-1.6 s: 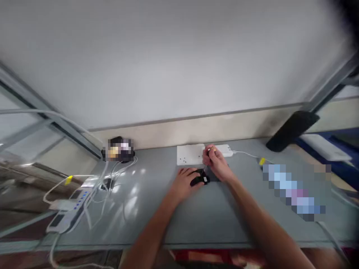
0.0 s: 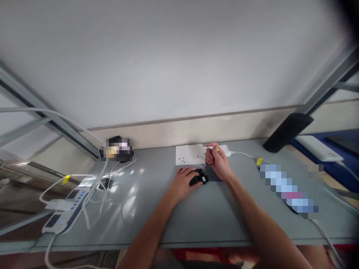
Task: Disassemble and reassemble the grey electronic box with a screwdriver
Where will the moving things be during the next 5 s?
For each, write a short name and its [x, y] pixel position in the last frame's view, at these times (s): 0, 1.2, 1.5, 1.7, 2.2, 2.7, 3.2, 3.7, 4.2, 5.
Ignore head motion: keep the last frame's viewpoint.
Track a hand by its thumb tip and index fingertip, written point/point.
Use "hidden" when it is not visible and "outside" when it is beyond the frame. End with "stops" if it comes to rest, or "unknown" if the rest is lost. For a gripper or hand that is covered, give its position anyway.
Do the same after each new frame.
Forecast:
black and yellow screwdriver: [211, 155] [212, 156] [206, 158] [209, 160] [209, 160] [209, 161] [206, 159] [204, 159] [207, 159] [208, 162]
right hand: [215, 145]/[209, 148] [212, 148]/[211, 153] [210, 148]/[207, 153] [209, 151]/[211, 155] [208, 150]/[210, 154] [210, 151]/[212, 154] [210, 148]/[208, 153] [208, 150]/[206, 153] [211, 149]/[208, 154] [207, 154]/[211, 157]

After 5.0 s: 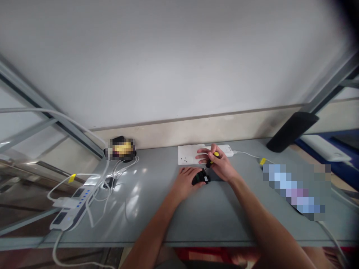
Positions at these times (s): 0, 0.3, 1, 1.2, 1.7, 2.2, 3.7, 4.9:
right hand: [209, 153]/[213, 156] [216, 145]/[206, 150] [210, 149]/[206, 152] [210, 151]/[211, 155] [211, 148]/[208, 153] [218, 143]/[209, 147] [212, 150]/[212, 154] [216, 145]/[208, 147]

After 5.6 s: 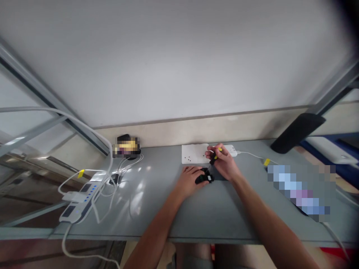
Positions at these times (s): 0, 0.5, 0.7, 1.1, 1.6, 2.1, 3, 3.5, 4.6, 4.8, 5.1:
black and yellow screwdriver: [214, 158] [213, 159] [216, 157] [215, 159] [213, 157] [215, 156] [214, 159] [212, 157] [217, 151] [218, 150] [214, 154]
left hand: [208, 183]/[206, 176] [209, 184]/[206, 176] [209, 184]/[206, 176] [208, 183]/[206, 176] [208, 183]/[206, 176] [208, 183]/[206, 176] [208, 183]/[206, 176] [208, 183]/[205, 176] [207, 181]/[209, 174] [197, 168]/[200, 164] [196, 166]/[197, 164]
right hand: [216, 150]/[217, 151] [214, 152]/[217, 153] [218, 147]/[216, 152] [215, 151]/[218, 153] [216, 151]/[215, 152] [219, 146]/[216, 151] [216, 152]/[218, 155] [215, 150]/[212, 152] [216, 146]/[216, 150] [222, 144]/[218, 149] [219, 144]/[215, 152]

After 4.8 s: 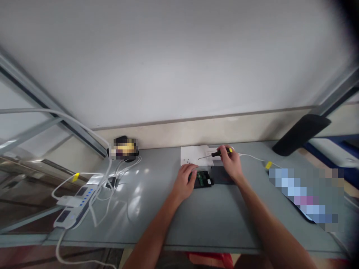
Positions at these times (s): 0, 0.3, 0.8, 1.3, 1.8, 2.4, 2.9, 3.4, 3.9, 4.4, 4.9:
black and yellow screwdriver: [218, 153] [214, 157] [215, 157] [215, 158] [214, 158] [213, 156] [207, 160] [205, 161] [193, 162] [197, 162] [201, 163]
left hand: [195, 171]/[199, 167] [195, 170]/[196, 167] [195, 169]/[195, 172] [196, 170]/[196, 173] [197, 172]/[196, 173] [193, 169]/[195, 164] [186, 169]/[191, 167] [186, 171]/[192, 170] [187, 172]/[193, 174] stops
right hand: [221, 146]/[217, 151] [218, 147]/[214, 154] [219, 147]/[215, 155] [220, 147]/[216, 155] [217, 148]/[214, 156] [217, 149]/[214, 151] [209, 154]/[208, 154] [207, 156]/[207, 156] [190, 161]/[186, 160] [197, 155]/[192, 153] [197, 158]/[200, 158]

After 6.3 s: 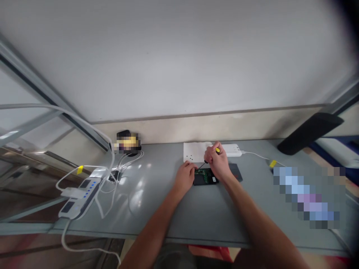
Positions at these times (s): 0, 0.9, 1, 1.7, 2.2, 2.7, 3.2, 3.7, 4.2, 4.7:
right hand: [213, 144]/[215, 151] [214, 146]/[210, 150] [211, 148]/[212, 151] [209, 148]/[212, 152] [208, 149]/[208, 154] [213, 145]/[206, 148] [216, 143]/[210, 149] [213, 145]/[213, 152] [211, 148]/[214, 151] [211, 148]/[213, 152]

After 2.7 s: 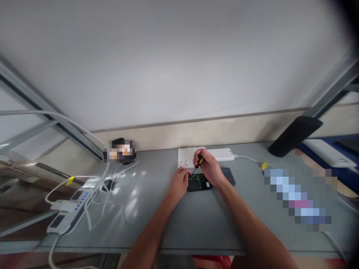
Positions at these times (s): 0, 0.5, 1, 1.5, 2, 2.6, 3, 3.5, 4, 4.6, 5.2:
right hand: [204, 150]/[197, 154] [207, 149]/[202, 155] [203, 151]/[204, 158] [202, 154]/[206, 157] [201, 154]/[205, 157] [199, 156]/[202, 158] [197, 154]/[199, 156] [204, 149]/[200, 152] [207, 149]/[203, 154] [191, 158]/[196, 159] [195, 157]/[201, 158]

